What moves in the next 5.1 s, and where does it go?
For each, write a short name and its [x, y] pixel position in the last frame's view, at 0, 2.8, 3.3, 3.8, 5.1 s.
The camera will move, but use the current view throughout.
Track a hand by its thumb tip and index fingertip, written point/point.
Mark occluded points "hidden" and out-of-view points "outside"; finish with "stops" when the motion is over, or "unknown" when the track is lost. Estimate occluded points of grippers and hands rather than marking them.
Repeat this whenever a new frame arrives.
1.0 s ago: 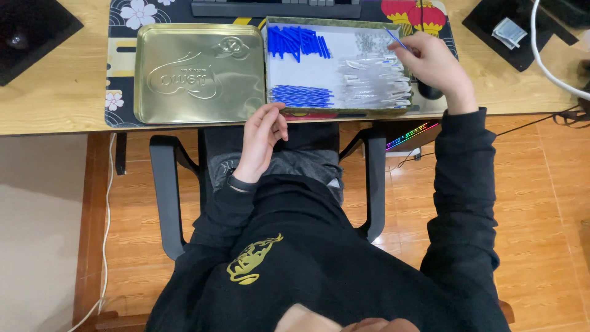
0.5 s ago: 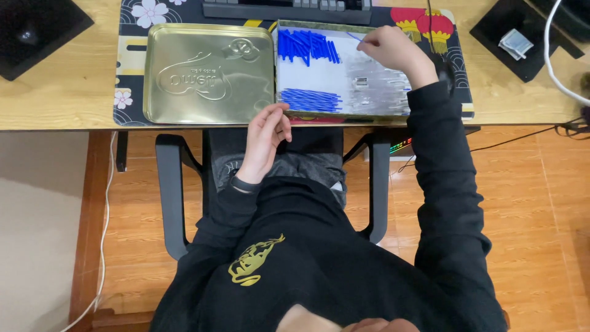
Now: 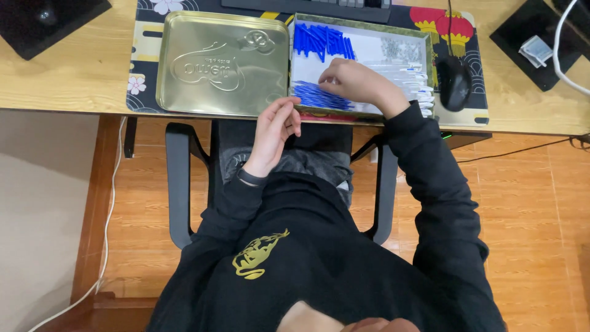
left hand: [290, 104]/[301, 101] [315, 124]/[331, 70] [289, 146]/[314, 75] [325, 155]/[352, 95] [330, 165]/[342, 103]
right hand: [320, 86]/[320, 86] [339, 164]/[363, 98] [357, 175]/[354, 98] [328, 199]/[335, 124] [332, 154]/[346, 81]

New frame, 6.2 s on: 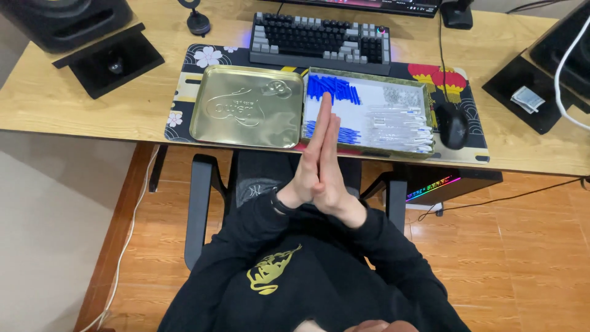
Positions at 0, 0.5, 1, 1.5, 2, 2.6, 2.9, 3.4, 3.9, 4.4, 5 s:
clear pen barrel with white clip: hidden hidden hidden hidden hidden hidden hidden hidden [392, 105] [336, 121] [298, 145]
left hand: [312, 155]/[332, 105] [307, 174]/[317, 125] [291, 155]/[300, 187] [298, 152]/[310, 171] [318, 145]/[321, 118] [297, 130]/[314, 140] [286, 128]/[295, 151] [289, 130]/[299, 144] [290, 130]/[297, 145] [313, 141]/[311, 132] [300, 135]/[305, 132]
right hand: [322, 184]/[337, 118] [316, 178]/[301, 126] [315, 171]/[322, 196] [331, 165]/[318, 170] [385, 109]/[382, 102] [397, 114]/[397, 111] [397, 113]/[398, 111] [385, 104]/[385, 104] [386, 98]/[388, 100] [353, 115]/[351, 110] [371, 96]/[368, 94]

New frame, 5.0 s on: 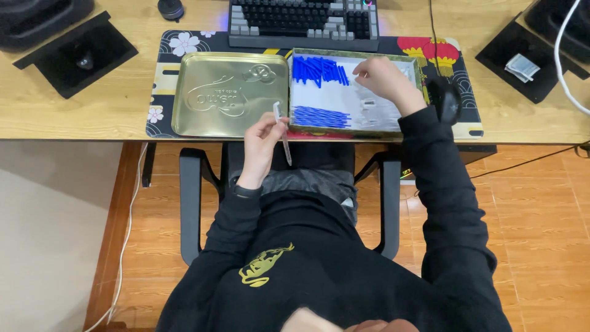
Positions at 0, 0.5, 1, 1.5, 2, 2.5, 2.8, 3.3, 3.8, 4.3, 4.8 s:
clear pen barrel with white clip: [282, 134] [287, 124] [291, 124] [297, 129] [296, 133] [287, 126] [287, 125] [285, 126] [274, 128] [279, 129] [287, 130]
thin blue pen refill: hidden hidden hidden hidden hidden hidden hidden [321, 111] [327, 113] [328, 105] [328, 99]
left hand: [284, 123]/[288, 119] [288, 124]/[293, 138] [291, 125]/[300, 134] [300, 133]/[303, 121] [299, 136]/[305, 123] [293, 130]/[296, 117] [292, 129]/[294, 116] [292, 128]/[293, 118] [289, 125]/[287, 119] [292, 128]/[290, 125] [294, 130]/[300, 116]
right hand: [357, 76]/[353, 73] [352, 82]/[349, 85] [355, 82]/[352, 84] [318, 115]/[313, 109] [312, 126]/[308, 122] [315, 108]/[314, 102] [316, 118]/[317, 110] [319, 111]/[319, 107] [316, 116]/[312, 113] [322, 108]/[318, 104] [336, 88]/[330, 88]

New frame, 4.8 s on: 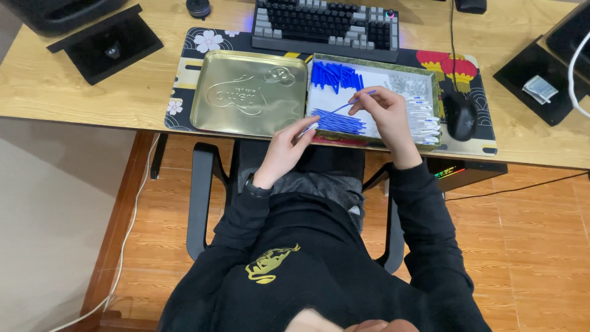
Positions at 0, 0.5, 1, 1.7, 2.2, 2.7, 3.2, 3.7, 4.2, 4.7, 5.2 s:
thin blue pen refill: [349, 104] [337, 113] hidden hidden hidden hidden hidden hidden hidden hidden hidden
blue pen plunger: hidden hidden hidden [364, 83] [356, 80] [325, 121] [335, 115] [328, 122] [321, 126] [320, 134] hidden
left hand: [313, 132]/[320, 119] [312, 133]/[315, 122] [309, 128]/[312, 122] [308, 128]/[312, 122] [307, 128]/[313, 119] [315, 130]/[318, 126] [317, 133]/[317, 126] [317, 133]/[317, 128] [316, 132]/[316, 126] [319, 138]/[317, 127] [299, 124]/[305, 114]
right hand: [359, 94]/[353, 94] [342, 110]/[336, 99] [373, 75]/[369, 78] [369, 83]/[369, 87] [357, 89]/[354, 76] [329, 132]/[324, 113] [327, 121]/[329, 114] [321, 126]/[324, 120] [328, 123]/[325, 118] [321, 135]/[319, 131] [410, 98]/[402, 96]

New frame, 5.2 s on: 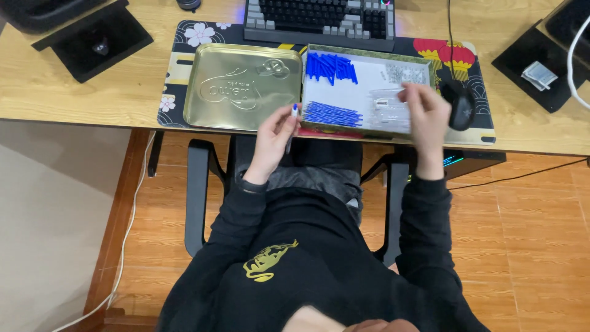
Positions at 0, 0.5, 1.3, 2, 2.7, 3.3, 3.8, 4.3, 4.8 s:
clear pen barrel with white clip: [292, 127] [294, 122] [296, 118] [283, 134] [326, 283] [334, 285] [359, 285] [370, 288] [332, 298]
black computer mouse: [460, 105] [461, 96] [455, 98] stops
left hand: [294, 117]/[300, 107] [280, 108]/[270, 93] [275, 108]/[278, 97] [274, 110]/[276, 114] [335, 288]/[347, 322] [346, 287]/[365, 323] [347, 309]/[385, 323] [364, 312]/[390, 322] [338, 317]/[349, 319]
right hand: [407, 87]/[399, 86] [455, 90]/[472, 78] [451, 97]/[461, 84] [448, 95]/[457, 82] [447, 96]/[455, 83] [448, 95]/[457, 82] stops

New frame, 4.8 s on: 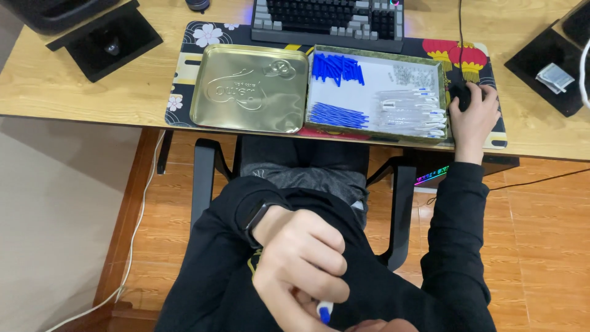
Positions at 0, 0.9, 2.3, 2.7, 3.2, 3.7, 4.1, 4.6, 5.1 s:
clear pen barrel with white clip: [324, 307] [314, 165] [296, 109] [229, 64] [236, 65] [215, 54] [207, 62] stops
left hand: [328, 327]/[341, 329] [308, 151]/[306, 142] [296, 117]/[299, 95] [231, 69]/[234, 54] [228, 73]/[234, 63] [209, 67]/[215, 64] [204, 65]/[208, 57] [202, 63]/[208, 43] [205, 58]/[204, 40]
right hand: [458, 99]/[468, 85] [458, 99]/[468, 86] [458, 99]/[469, 85] [458, 98]/[470, 83] [457, 98]/[470, 83] [459, 98]/[472, 85] [459, 99]/[472, 86] [460, 77]/[456, 75] [400, 87]/[399, 85]

